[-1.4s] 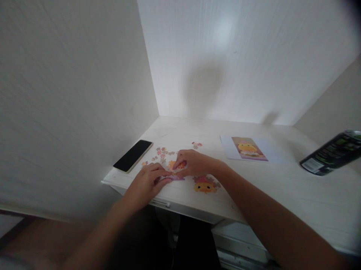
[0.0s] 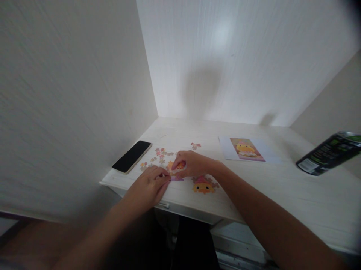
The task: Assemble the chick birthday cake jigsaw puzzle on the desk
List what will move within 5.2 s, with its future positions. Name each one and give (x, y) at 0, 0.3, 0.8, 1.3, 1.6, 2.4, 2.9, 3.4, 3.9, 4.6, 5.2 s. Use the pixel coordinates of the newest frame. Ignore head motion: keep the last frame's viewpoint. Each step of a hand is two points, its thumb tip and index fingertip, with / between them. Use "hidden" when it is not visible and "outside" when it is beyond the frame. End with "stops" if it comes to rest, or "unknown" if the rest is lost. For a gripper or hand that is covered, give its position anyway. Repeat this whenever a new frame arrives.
purple corner puzzle piece: hidden hidden hidden hidden hidden (223, 167) (221, 170) (184, 175) (185, 178) stops
left hand: (170, 183)/(173, 182) (171, 182)/(173, 182) (153, 182)/(155, 175) (162, 181)/(165, 182) (165, 181)/(170, 181) (176, 191)/(182, 177) (170, 192)/(179, 178) (173, 194)/(180, 180) (172, 195)/(178, 182) (168, 192)/(178, 179) (139, 178)/(143, 169)
right hand: (176, 178)/(173, 171) (176, 177)/(173, 171) (174, 180)/(173, 172) (176, 178)/(174, 171) (177, 178)/(174, 171) (225, 169)/(222, 164) (225, 173)/(222, 170) (186, 175)/(184, 177) (186, 178)/(185, 178) (182, 155)/(185, 157) (198, 134)/(200, 137)

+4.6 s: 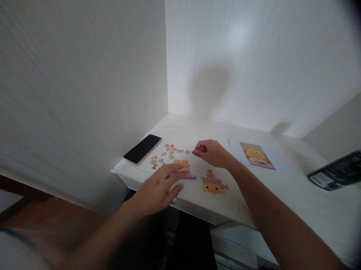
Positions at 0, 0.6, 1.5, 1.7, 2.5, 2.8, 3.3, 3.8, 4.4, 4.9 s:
small pink puzzle piece: hidden hidden hidden hidden hidden hidden (166, 147) (169, 146) (195, 162) (192, 172)
left hand: (180, 187)/(191, 176) (151, 170)/(155, 162) (153, 162)/(156, 157) (154, 172)/(159, 166) (142, 205)/(150, 201) (145, 223)/(151, 222) (144, 221)/(142, 227) (140, 230)/(139, 237) (182, 197)/(189, 186) (186, 198)/(190, 180)
right hand: (194, 153)/(196, 155) (212, 134)/(213, 137) (221, 146)/(215, 143) (214, 160)/(209, 155) (195, 152)/(190, 150) (177, 149)/(173, 147) (169, 148)/(163, 150) (173, 149)/(167, 148) (193, 166)/(192, 161) (194, 175)/(190, 172)

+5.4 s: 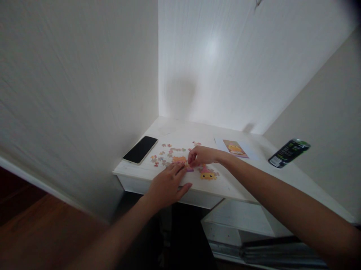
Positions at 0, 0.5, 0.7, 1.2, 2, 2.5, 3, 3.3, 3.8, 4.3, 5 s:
left hand: (191, 185)/(190, 170) (190, 185)/(193, 169) (190, 185)/(192, 169) (190, 184)/(190, 167) (190, 184)/(191, 167) (191, 184)/(191, 168) (192, 184)/(192, 168) (192, 185)/(194, 167) (160, 166)/(159, 162) (160, 164)/(160, 160) (168, 168)/(170, 164)
right hand: (193, 166)/(190, 166) (191, 151)/(191, 152) (191, 151)/(191, 152) (194, 147)/(192, 147) (191, 161)/(187, 157) (190, 161)/(187, 158) (189, 151)/(189, 153) (193, 144)/(193, 149) (193, 145)/(194, 149) (197, 141)/(197, 144) (193, 150)/(189, 148)

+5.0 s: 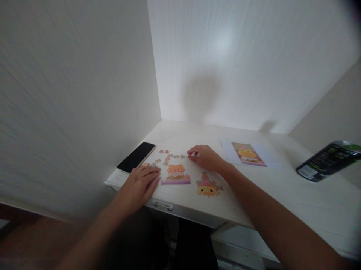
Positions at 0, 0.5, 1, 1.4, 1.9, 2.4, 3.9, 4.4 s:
orange-pink puzzle piece: hidden (222, 164) (222, 164) (220, 164) (202, 159) (186, 162) (191, 157) (174, 164)
left hand: (159, 181)/(163, 175) (159, 177)/(162, 170) (157, 180)/(161, 173) (157, 179)/(161, 174) (157, 180)/(161, 174) (165, 190)/(172, 177) (152, 194)/(161, 184) (163, 180)/(170, 172)
right hand: (192, 157)/(188, 155) (209, 154)/(204, 154) (218, 157)/(215, 157) (224, 166)/(221, 165) (202, 160)/(201, 162) (188, 164)/(185, 163) (193, 160)/(190, 159) (175, 171)/(174, 164)

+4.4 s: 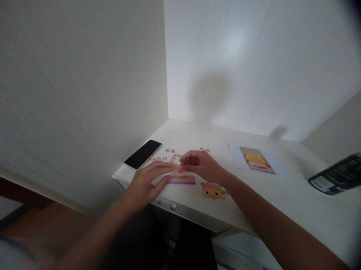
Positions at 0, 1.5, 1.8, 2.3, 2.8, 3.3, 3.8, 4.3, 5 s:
orange-pink puzzle piece: (180, 164) (169, 173) (170, 174) (169, 175) (169, 175) (171, 169) stops
left hand: (169, 178)/(176, 171) (167, 175)/(173, 176) (167, 176)/(173, 177) (167, 178)/(172, 179) (167, 178)/(172, 179) (169, 171)/(173, 171) (168, 171)/(174, 172) (169, 173)/(174, 172) (149, 169)/(151, 163)
right hand: (181, 170)/(181, 164) (181, 180)/(179, 177) (180, 181)/(179, 177) (180, 180)/(180, 178) (180, 180)/(179, 177) (179, 180)/(179, 177) (180, 181)/(179, 177) (180, 179)/(180, 177) (186, 165)/(181, 165)

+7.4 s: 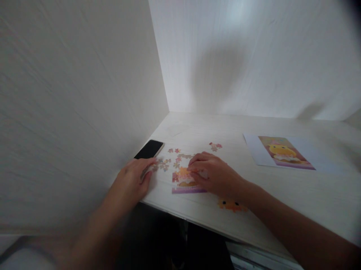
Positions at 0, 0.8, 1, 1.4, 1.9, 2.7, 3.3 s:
pink and tan puzzle piece: (177, 151) (177, 151) (177, 151) (177, 151) (178, 146) (176, 162) (179, 171)
left hand: (152, 172)/(156, 162) (153, 177)/(159, 167) (157, 180)/(159, 177) (170, 158)/(173, 155) (176, 152)/(181, 149) (176, 170)/(177, 171) (179, 174)/(181, 176)
right hand: (194, 173)/(190, 177) (207, 153)/(201, 154) (217, 145)/(211, 142) (232, 135)/(227, 132) (230, 136)/(224, 132) (191, 198)/(190, 180) (199, 199)/(190, 178)

